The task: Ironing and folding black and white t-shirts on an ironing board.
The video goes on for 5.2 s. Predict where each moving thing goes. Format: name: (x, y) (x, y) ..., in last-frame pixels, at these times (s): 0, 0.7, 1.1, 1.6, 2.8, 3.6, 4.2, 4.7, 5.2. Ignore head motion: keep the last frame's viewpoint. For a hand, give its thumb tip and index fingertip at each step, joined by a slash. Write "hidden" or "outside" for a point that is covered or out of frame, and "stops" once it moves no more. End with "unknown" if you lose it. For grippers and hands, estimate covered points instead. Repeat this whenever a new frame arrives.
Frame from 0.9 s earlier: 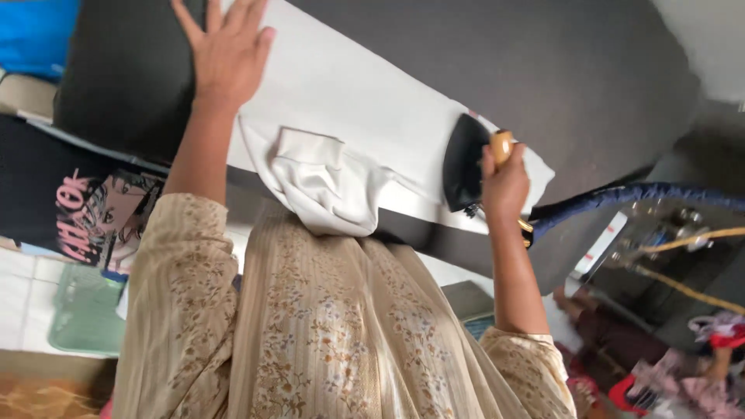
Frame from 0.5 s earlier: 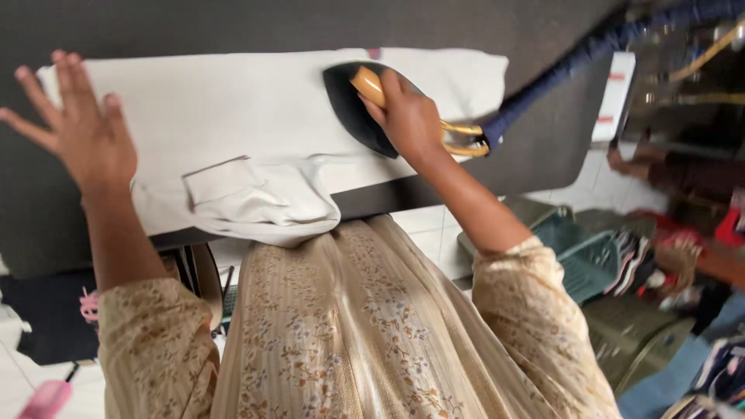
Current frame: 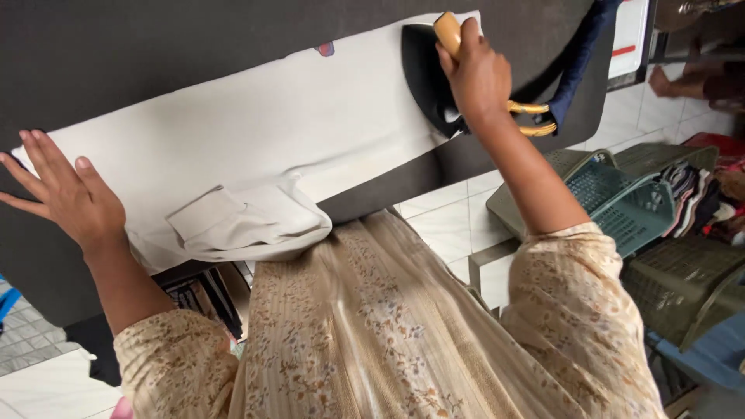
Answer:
black steam iron with wooden handle: (442, 76) (524, 37) (497, 62) stops
white long-sleeved Bratz shirt: (256, 151) (256, 151) (275, 142) (264, 144) (266, 154) (254, 186) (259, 163) (269, 172) (209, 208)
left hand: (76, 157)/(38, 132) (60, 186)/(22, 157) (74, 175)/(77, 154) (111, 167)/(123, 165) (326, 205)/(314, 175) (155, 227)/(210, 178) (205, 192)/(166, 162) (237, 184)/(206, 155) (100, 180)/(162, 129)
right hand: (446, 37)/(473, 22) (514, 8)/outside (200, 220)/(177, 190) (508, 185)/(505, 170) (455, 120)/(463, 109) (249, 281)/(243, 249) (317, 122)/(313, 83) (361, 123)/(370, 90) (317, 312)/(290, 308)

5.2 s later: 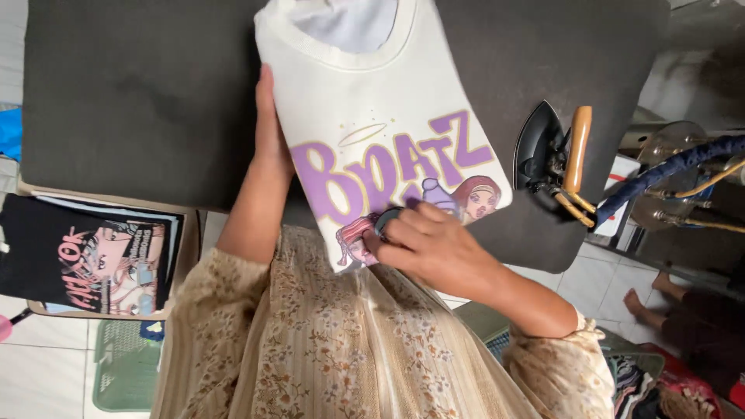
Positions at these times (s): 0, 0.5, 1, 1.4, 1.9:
black steam iron with wooden handle: (552, 156) (552, 156) (556, 158) (448, 164) (365, 162)
white long-sleeved Bratz shirt: (372, 128) (319, 130) (333, 152) (349, 181) (349, 181)
left hand: (256, 69)/(313, 63) (274, 61)/(246, 32) (320, 227)/(310, 217) (351, 247)/(345, 242) (358, 252)/(356, 242)
right hand: (390, 260)/(374, 245) (365, 178)/(376, 138) (564, 130)/(602, 126) (450, 137)/(479, 124) (344, 169)/(353, 142)

